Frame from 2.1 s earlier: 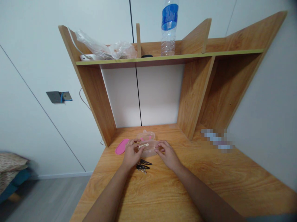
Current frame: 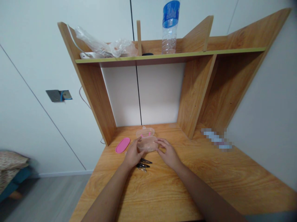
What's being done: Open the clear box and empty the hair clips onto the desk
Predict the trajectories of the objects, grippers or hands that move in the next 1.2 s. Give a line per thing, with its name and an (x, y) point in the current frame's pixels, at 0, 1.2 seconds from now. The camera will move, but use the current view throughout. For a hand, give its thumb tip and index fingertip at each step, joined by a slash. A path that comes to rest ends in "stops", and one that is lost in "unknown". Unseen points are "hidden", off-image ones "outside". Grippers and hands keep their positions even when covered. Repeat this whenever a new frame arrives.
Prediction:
right hand: (157, 148)/(154, 142) (147, 166)/(146, 164)

